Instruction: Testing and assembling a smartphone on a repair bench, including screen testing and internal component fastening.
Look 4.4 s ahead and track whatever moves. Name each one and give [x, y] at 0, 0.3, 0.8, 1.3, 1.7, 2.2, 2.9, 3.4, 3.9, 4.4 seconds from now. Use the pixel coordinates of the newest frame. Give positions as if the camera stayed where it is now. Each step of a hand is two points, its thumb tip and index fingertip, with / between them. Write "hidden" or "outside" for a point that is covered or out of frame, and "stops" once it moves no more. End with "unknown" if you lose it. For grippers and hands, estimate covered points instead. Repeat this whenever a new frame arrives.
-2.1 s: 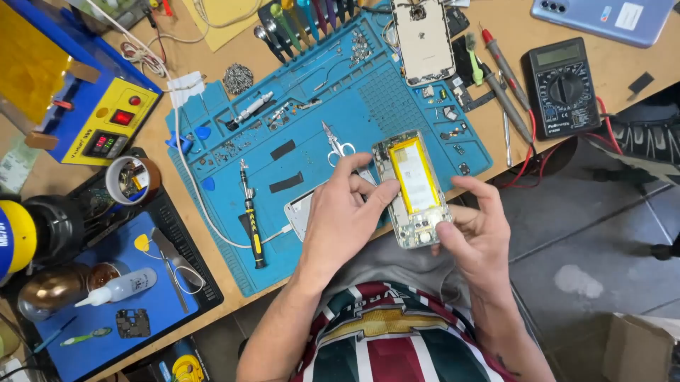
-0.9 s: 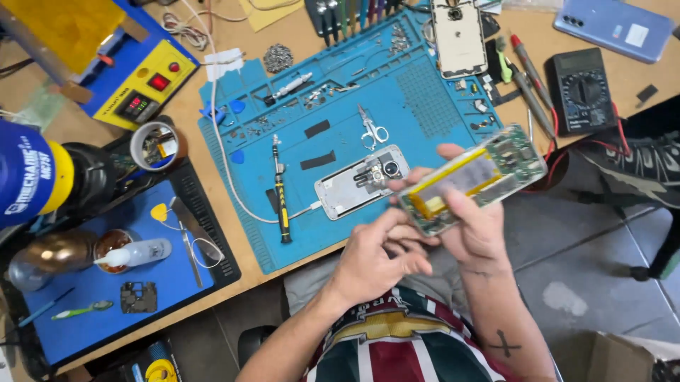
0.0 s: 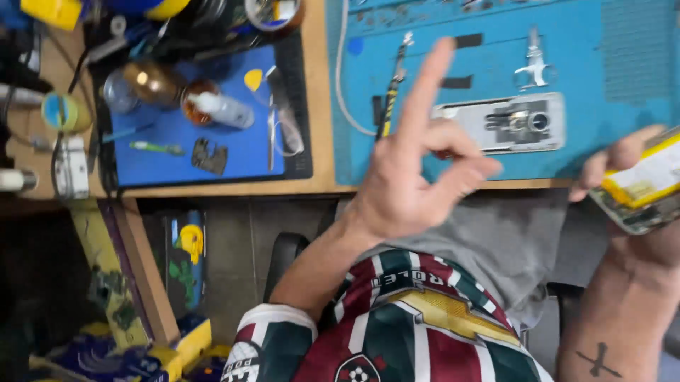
opened smartphone with yellow-edged battery: [648, 183] [595, 241] outside outside [557, 211] [593, 222] [509, 197] [605, 191] [579, 175] [588, 160]
left hand: [492, 158]/[435, 58] [487, 185]/[450, 97] [471, 246]/[497, 226] [512, 247]/[532, 210] [514, 231]/[521, 169] [500, 216]/[507, 185] [510, 195]/[491, 192] [595, 219]/[590, 202] [552, 245]/[545, 223] [517, 222]/[511, 214]
right hand: outside/[633, 138] [621, 232]/[590, 209] [636, 262]/outside outside/[657, 129] [535, 227]/[556, 141] [617, 236]/[607, 203] [535, 185]/[495, 170] [603, 246]/[517, 176] [679, 158]/[551, 107] outside/[555, 98]

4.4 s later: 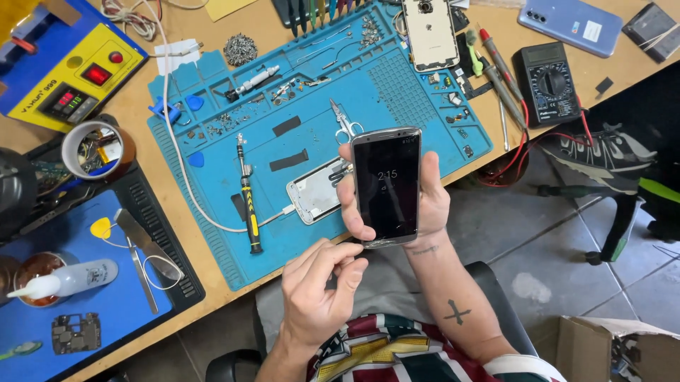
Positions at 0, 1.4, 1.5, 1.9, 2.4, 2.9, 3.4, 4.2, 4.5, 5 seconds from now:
opened smartphone with yellow-edged battery: [387, 187] [450, 127] [456, 117] [471, 90] [482, 91] [455, 98] [438, 105] [410, 125] [406, 129] [400, 131]
left hand: [361, 259]/[359, 252] [449, 173]/[436, 173] [456, 171]/[445, 174] [473, 162]/[465, 145] [483, 170]/[470, 145] [454, 168]/[445, 169] [435, 186]/[416, 172] [435, 207]/[426, 153] [431, 200]/[415, 141] [433, 188]/[426, 127]
right hand: [433, 157]/[343, 151] [493, 92]/[404, 86] [494, 82]/[410, 76] [518, 52]/[432, 52] [530, 54]/[447, 49] [499, 76]/[412, 73] [480, 82]/[396, 79] [453, 106]/[359, 109] [452, 112]/[354, 112] [448, 116]/[350, 113]

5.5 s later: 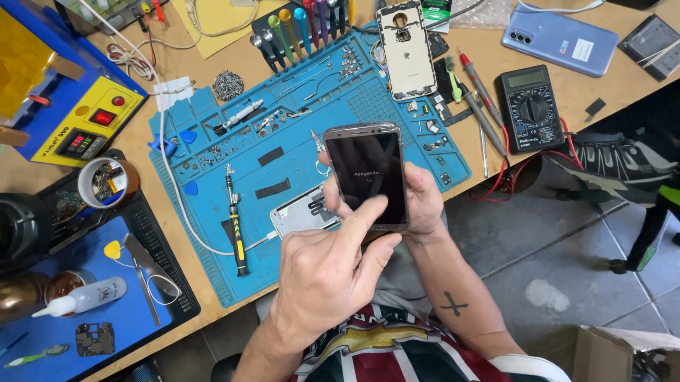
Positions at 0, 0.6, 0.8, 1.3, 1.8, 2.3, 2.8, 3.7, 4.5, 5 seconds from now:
opened smartphone with yellow-edged battery: [367, 178] [383, 159] [383, 153] [367, 148] [379, 143] [382, 142] [382, 142] [299, 153] [301, 155] [277, 164]
left hand: [393, 233]/[381, 202] [379, 251]/[373, 246] [396, 222]/[332, 174] [383, 214]/[338, 153] [396, 209]/[334, 149] [396, 211]/[336, 150] [399, 215]/[341, 147] [293, 225]/[348, 147] [296, 222]/[333, 151] [278, 240]/[320, 151]
right hand: [406, 166]/[324, 157] [423, 145]/[338, 133] [425, 147]/[348, 117] [471, 192]/[424, 125] [477, 193]/[426, 129] [520, 188]/[472, 115] [530, 193]/[484, 118] [374, 250]/[375, 201] [356, 219]/[345, 207] [378, 197]/[374, 175]

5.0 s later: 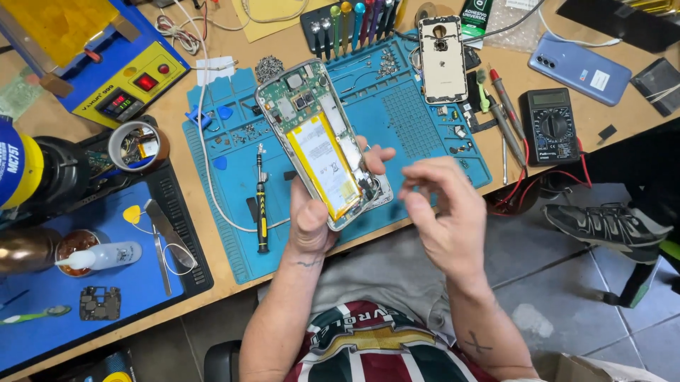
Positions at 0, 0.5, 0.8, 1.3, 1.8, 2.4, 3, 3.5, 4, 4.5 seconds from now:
opened smartphone with yellow-edged battery: [323, 143] [328, 160] [316, 158] [320, 165] [327, 172] [348, 152] [363, 155] [353, 158] [360, 163] [325, 158]
left hand: [319, 213]/[360, 138] [361, 218]/[356, 179] [348, 200]/[348, 206] [347, 203]/[346, 201] [349, 210]/[343, 210] [344, 199]/[342, 195] [350, 204]/[346, 179] [345, 205]/[345, 179] [350, 211]/[347, 181] [335, 206]/[341, 184]
right hand: [409, 188]/[406, 167] [374, 201]/[368, 196] [361, 201]/[353, 203] [361, 200]/[355, 203] [362, 202]/[356, 201] [364, 198]/[361, 209] [368, 200]/[376, 206] [364, 211]/[371, 220] [366, 211]/[370, 219] [344, 217]/[346, 225]

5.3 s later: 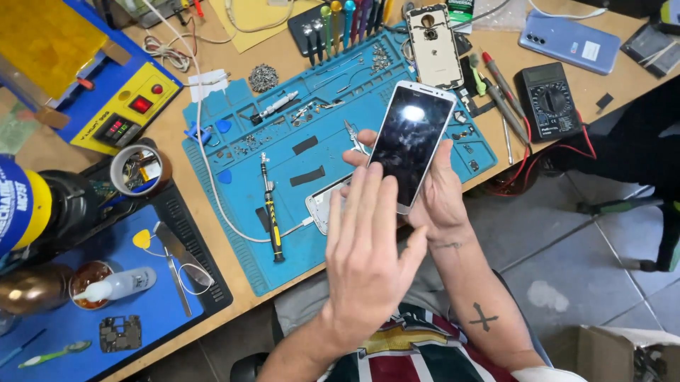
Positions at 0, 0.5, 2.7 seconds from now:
left hand: [423, 221]/[392, 181] [417, 217]/[369, 167] [408, 223]/[404, 221]
right hand: [448, 143]/[363, 136] [448, 135]/[382, 126] outside

